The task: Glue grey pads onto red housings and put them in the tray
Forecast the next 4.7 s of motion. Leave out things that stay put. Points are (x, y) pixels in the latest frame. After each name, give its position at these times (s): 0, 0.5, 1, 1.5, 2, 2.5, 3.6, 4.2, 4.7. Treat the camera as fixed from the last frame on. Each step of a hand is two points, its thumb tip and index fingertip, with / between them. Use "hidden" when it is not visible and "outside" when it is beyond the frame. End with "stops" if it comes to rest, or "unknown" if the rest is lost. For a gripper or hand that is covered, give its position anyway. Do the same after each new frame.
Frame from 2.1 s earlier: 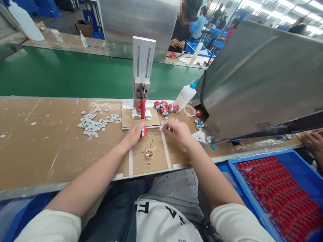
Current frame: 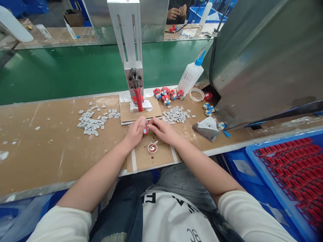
thin glue applicator stick: (154, 145) (154, 145) (154, 145) (154, 145) (156, 145) (158, 144) (159, 129) (159, 128) (155, 144)

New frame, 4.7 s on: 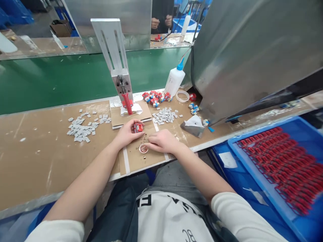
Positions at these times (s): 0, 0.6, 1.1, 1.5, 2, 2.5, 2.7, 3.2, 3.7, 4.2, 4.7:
red plastic housing: (138, 127) (137, 126) (136, 126) (139, 133) (138, 132) (107, 113) (104, 111) (102, 114) (106, 113) (117, 106) (124, 104)
blue and white insert: (206, 122) (194, 110) (160, 121) (146, 131) (145, 131) (111, 109) (106, 108) (102, 111) (109, 116) hidden hidden
red press lever: (127, 104) (127, 104) (127, 104) (127, 104) (127, 104) (127, 104) (127, 104) (105, 40) (113, 46) (113, 46) (111, 45)
red housing with insert: (125, 104) (125, 104) (125, 104) (125, 104) (125, 104) (125, 104) (125, 104) (125, 104) (127, 104) (168, 129) (172, 129)
left hand: (146, 133)/(143, 125) (146, 134)/(143, 120) (143, 134)/(139, 120) (139, 136)/(143, 132) (142, 134)/(145, 132) (110, 118)/(108, 109) (98, 109)/(102, 103) (104, 110)/(103, 108) (98, 107)/(103, 103) (122, 109)/(115, 99) (130, 107)/(125, 98)
right hand: (146, 143)/(155, 145) (192, 113)/(193, 111) (158, 126)/(157, 118) (147, 134)/(140, 132) (147, 133)/(139, 132) (137, 109)/(133, 99) (138, 107)/(132, 102) (124, 77)/(108, 47) (124, 108)/(131, 99) (163, 132)/(165, 128) (102, 47)/(101, 21)

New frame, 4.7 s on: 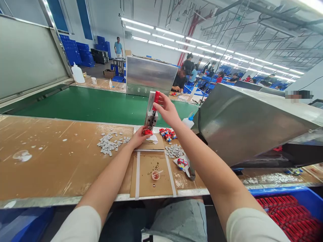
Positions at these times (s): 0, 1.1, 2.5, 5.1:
red press lever: (156, 101) (153, 133) stops
left hand: (152, 136)/(149, 128) (151, 136)/(151, 130) (144, 125)/(148, 128) (140, 124)/(147, 128)
right hand: (156, 103)/(158, 92) (162, 147)/(150, 140) (166, 140)/(167, 128) unknown

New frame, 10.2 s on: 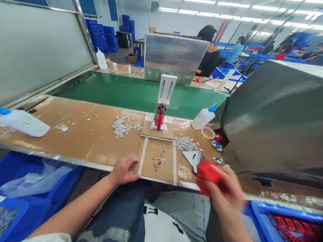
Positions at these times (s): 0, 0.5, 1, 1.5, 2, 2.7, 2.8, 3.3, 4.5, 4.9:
thin glue applicator stick: (163, 160) (163, 160) (163, 160) (161, 160) (161, 159) (162, 158) (163, 158) (161, 158) (169, 141) (168, 142)
handful of red housings: (208, 177) (123, 138) (118, 140) stops
red plastic housing: hidden (96, 150) (142, 144) (137, 141) (158, 139) (160, 140) stops
left hand: (139, 175)/(138, 163) (92, 143)/(100, 141) (141, 148)/(142, 138) (140, 146)/(142, 138) (163, 144)/(160, 140) (163, 146)/(165, 135) (163, 148)/(165, 137) (163, 148)/(164, 139) (165, 150)/(162, 140) (165, 151)/(162, 140)
right hand: (183, 172)/(182, 162) (116, 148)/(118, 143) (171, 144)/(171, 152) (160, 159)/(169, 163) (159, 156)/(163, 162) (161, 153)/(171, 161) (162, 152)/(172, 160) (160, 157)/(164, 161) (174, 140)/(172, 142) (171, 141)/(170, 142)

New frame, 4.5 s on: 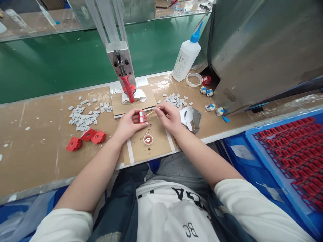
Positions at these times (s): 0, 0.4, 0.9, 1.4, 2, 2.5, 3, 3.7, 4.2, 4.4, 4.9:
thin glue applicator stick: (151, 112) (150, 113) (150, 112) (150, 112) (150, 137) (152, 139) stops
red plastic housing: (142, 117) (142, 117) (143, 117) (143, 117) (143, 116) (138, 115) (135, 111) (137, 115) (136, 114) stops
small grey pad: hidden hidden hidden hidden hidden hidden (151, 94) (142, 111) (139, 111) stops
left hand: (150, 125)/(143, 113) (151, 126)/(144, 113) (152, 126)/(144, 113) (152, 126)/(144, 114) (151, 125)/(145, 113) (150, 122)/(142, 110) (145, 114)/(137, 105) (147, 119)/(139, 111) (144, 118)/(139, 109) (141, 118)/(138, 108) (137, 116)/(136, 109)
right hand: (156, 109)/(156, 112) (154, 111)/(153, 113) (152, 113)/(150, 114) (151, 113)/(150, 114) (153, 139)/(149, 137) (165, 91)/(167, 93) (150, 92)/(153, 93) (141, 110)/(143, 112) (141, 112)/(139, 114) (140, 114)/(139, 115) (138, 114)/(140, 115)

